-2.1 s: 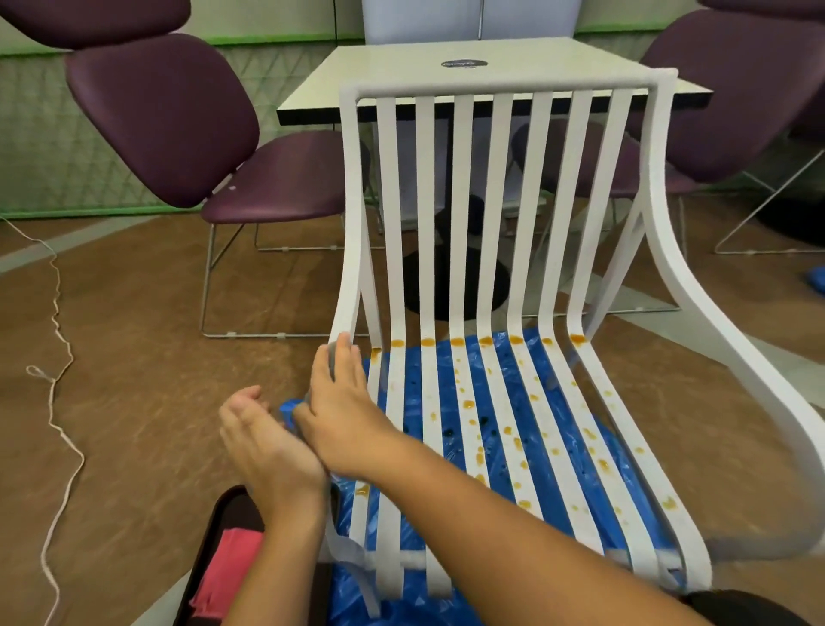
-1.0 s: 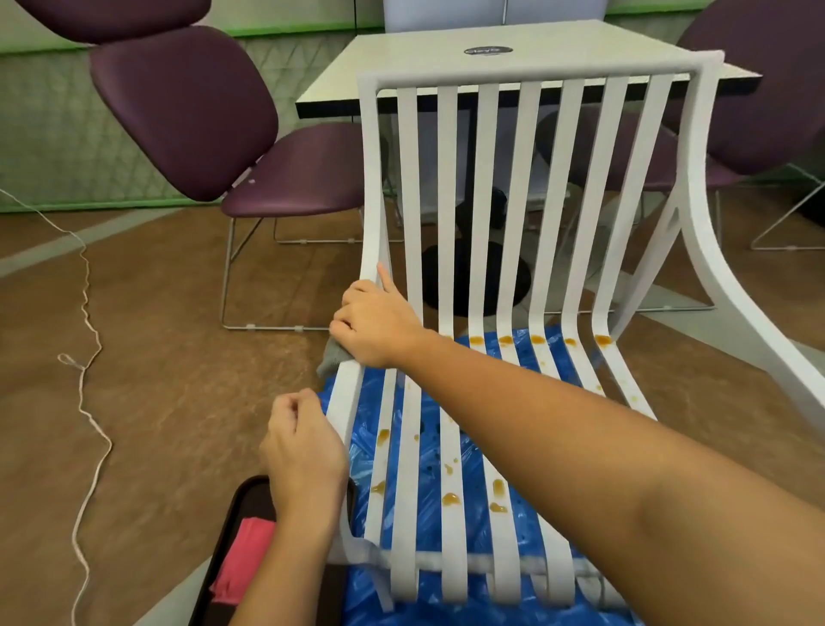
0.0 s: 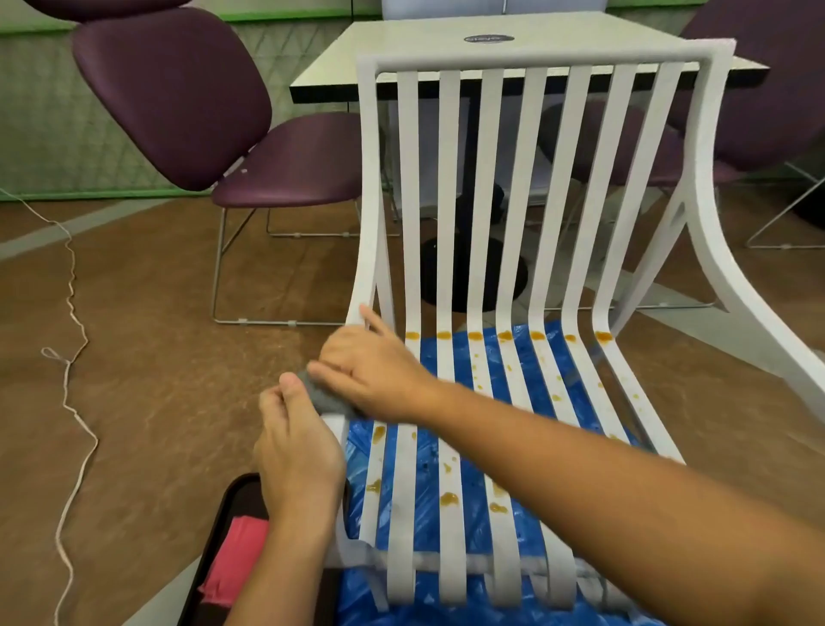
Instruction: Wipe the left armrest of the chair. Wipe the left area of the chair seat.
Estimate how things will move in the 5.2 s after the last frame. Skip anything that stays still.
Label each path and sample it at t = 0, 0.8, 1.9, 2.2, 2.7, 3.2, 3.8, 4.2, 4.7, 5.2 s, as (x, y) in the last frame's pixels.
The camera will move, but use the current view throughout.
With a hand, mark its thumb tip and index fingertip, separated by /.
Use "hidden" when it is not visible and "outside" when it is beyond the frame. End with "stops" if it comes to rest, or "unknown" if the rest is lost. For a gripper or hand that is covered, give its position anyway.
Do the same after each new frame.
gray cleaning cloth: (325, 395) (353, 343) (370, 290) (376, 253) (325, 419) (546, 534) outside outside (652, 574) (547, 494)
left hand: (279, 376)/(303, 382) (322, 378)/(321, 384) (307, 402)/(323, 391) (308, 403)/(327, 396) (247, 401)/(291, 398) (524, 463)/(481, 442) (706, 623)/(609, 529) (714, 527)/(734, 531) (605, 442)/(620, 455) (530, 393)/(541, 404)
right hand: (318, 356)/(328, 383) (367, 347)/(320, 311) (316, 334)/(325, 353) (293, 290)/(332, 319) (324, 341)/(294, 428) (614, 379)/(580, 406) outside/(608, 590) outside/(683, 566) (664, 548)/(573, 511) (554, 451)/(502, 441)

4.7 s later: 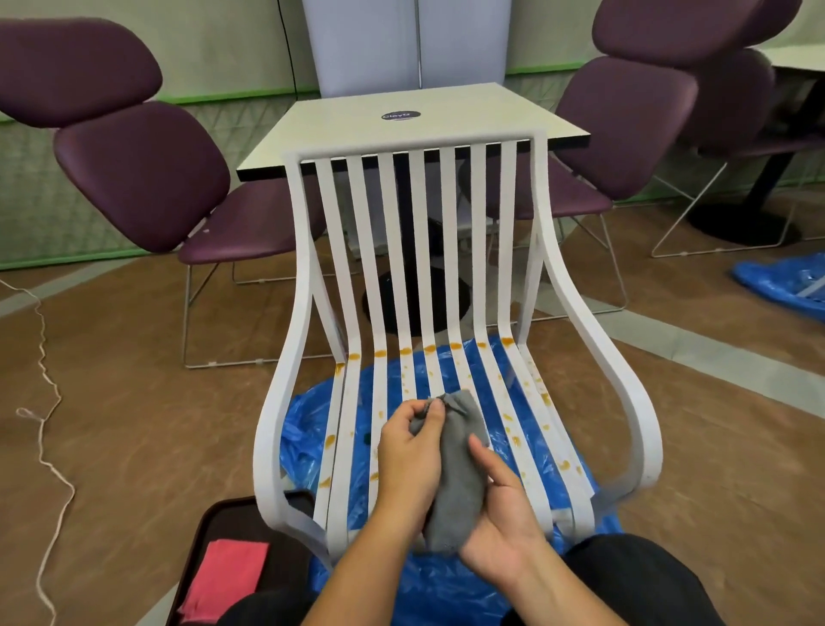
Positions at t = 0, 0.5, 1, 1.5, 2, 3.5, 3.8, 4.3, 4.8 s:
gray cleaning cloth: (458, 471) (409, 440) (410, 375) (371, 329) (358, 345) (347, 352) (347, 354) (341, 360) (347, 374)
left hand: (437, 399)/(448, 406) (400, 377)/(410, 384) (288, 353)/(272, 347) (289, 355)/(293, 378) (289, 353)/(296, 372) stops
right hand: (447, 446)/(414, 442) (405, 409)/(379, 409) (425, 348)/(413, 352) (369, 312)/(368, 318) (349, 364)/(337, 348) (334, 397)/(352, 350) (334, 395)/(350, 355) (335, 384)/(349, 360) (324, 394)/(344, 369)

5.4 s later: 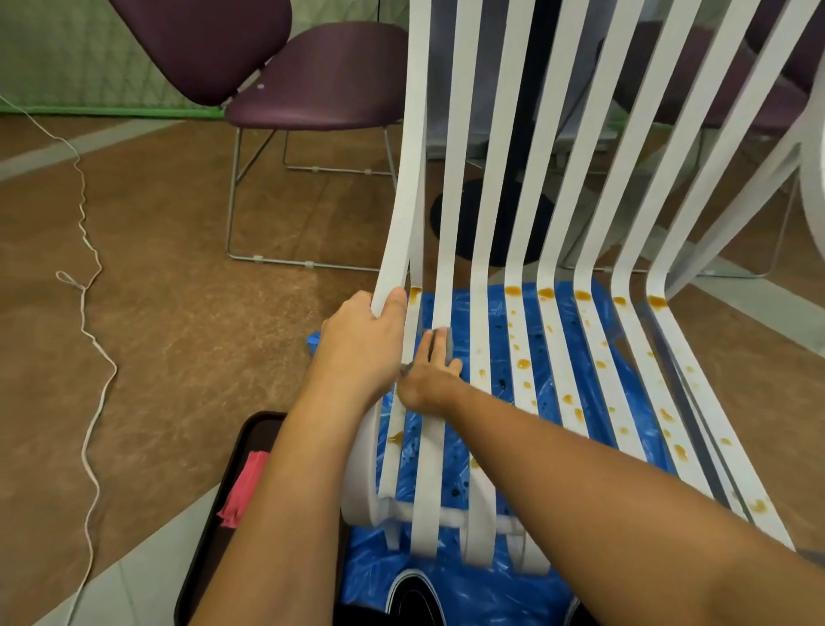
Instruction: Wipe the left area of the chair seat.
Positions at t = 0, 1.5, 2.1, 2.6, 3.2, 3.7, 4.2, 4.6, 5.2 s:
gray cleaning cloth: (441, 342) (433, 293) (438, 309) (439, 369) (441, 325) (442, 279) (438, 313) (439, 374) (437, 462)
right hand: (401, 367)/(433, 333) (416, 317)/(429, 290) (410, 338)/(427, 313) (391, 385)/(420, 360) (418, 383)/(428, 327) (419, 318)/(436, 278) (423, 361)/(434, 305) (407, 435)/(428, 359) (398, 535)/(423, 446)

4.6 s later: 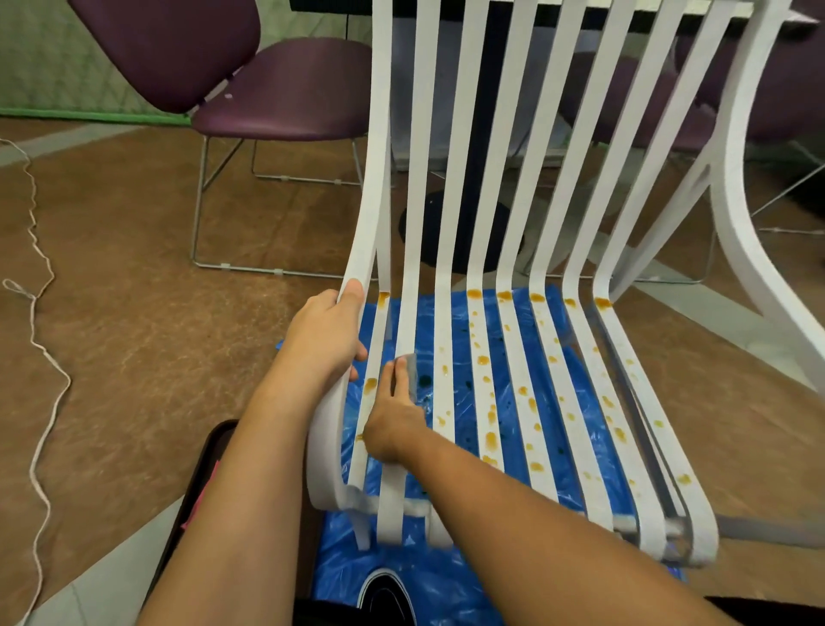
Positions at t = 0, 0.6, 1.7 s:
gray cleaning cloth: (405, 370) (402, 452) (408, 284)
right hand: (375, 429)/(394, 357) (366, 523)/(389, 437) (393, 327)/(402, 282)

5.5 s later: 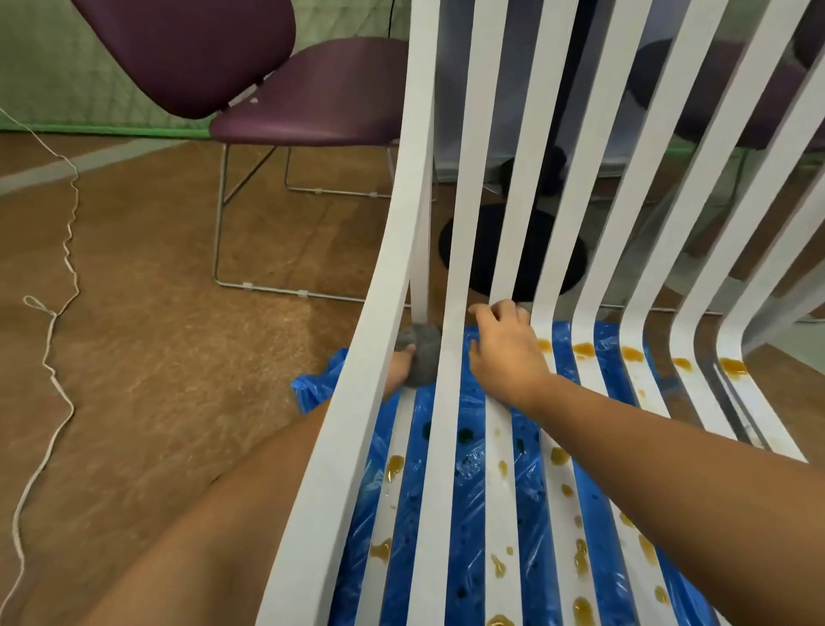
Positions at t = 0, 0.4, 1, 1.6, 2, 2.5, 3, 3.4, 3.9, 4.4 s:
gray cleaning cloth: (420, 354) (422, 360) (424, 369) (424, 353) (413, 393) (388, 504) (403, 463) (386, 529) (395, 514) (416, 351)
right hand: (477, 341)/(476, 310) (442, 327)/(462, 296) (444, 340)/(463, 299) (447, 347)/(465, 299) (446, 346)/(462, 299) (447, 349)/(463, 300) (448, 352)/(462, 300) (447, 357)/(463, 299) (445, 353)/(462, 301) (441, 347)/(463, 301)

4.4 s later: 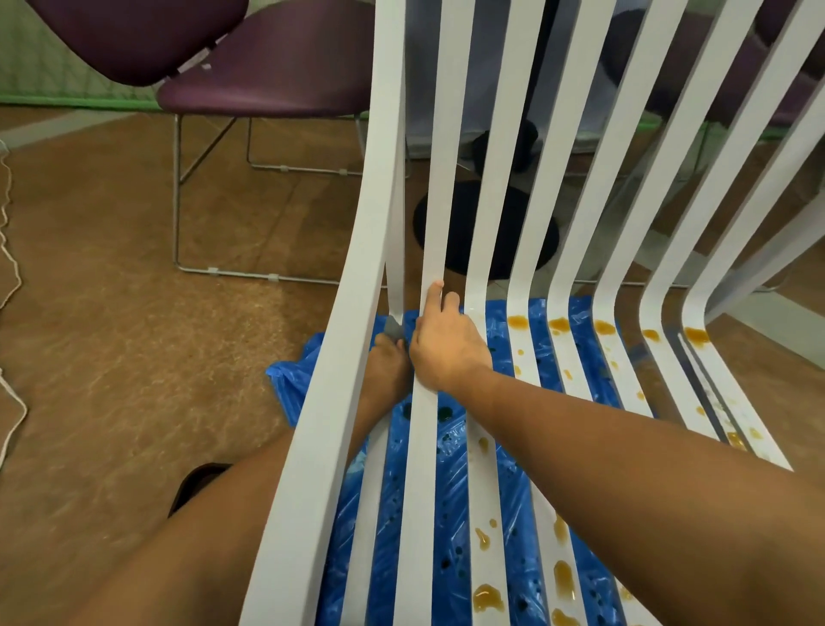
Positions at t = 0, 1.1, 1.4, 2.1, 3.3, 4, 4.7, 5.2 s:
gray cleaning cloth: (393, 330) (376, 498) (368, 560) (388, 391) (392, 351) (383, 425) (394, 317) (396, 339)
left hand: (397, 347)/(391, 350) (383, 506)/(363, 466) (382, 573)/(373, 532) (392, 386)/(386, 403) (405, 364)/(390, 373) (388, 437)/(383, 444) (402, 334)/(385, 328) (401, 361)/(400, 370)

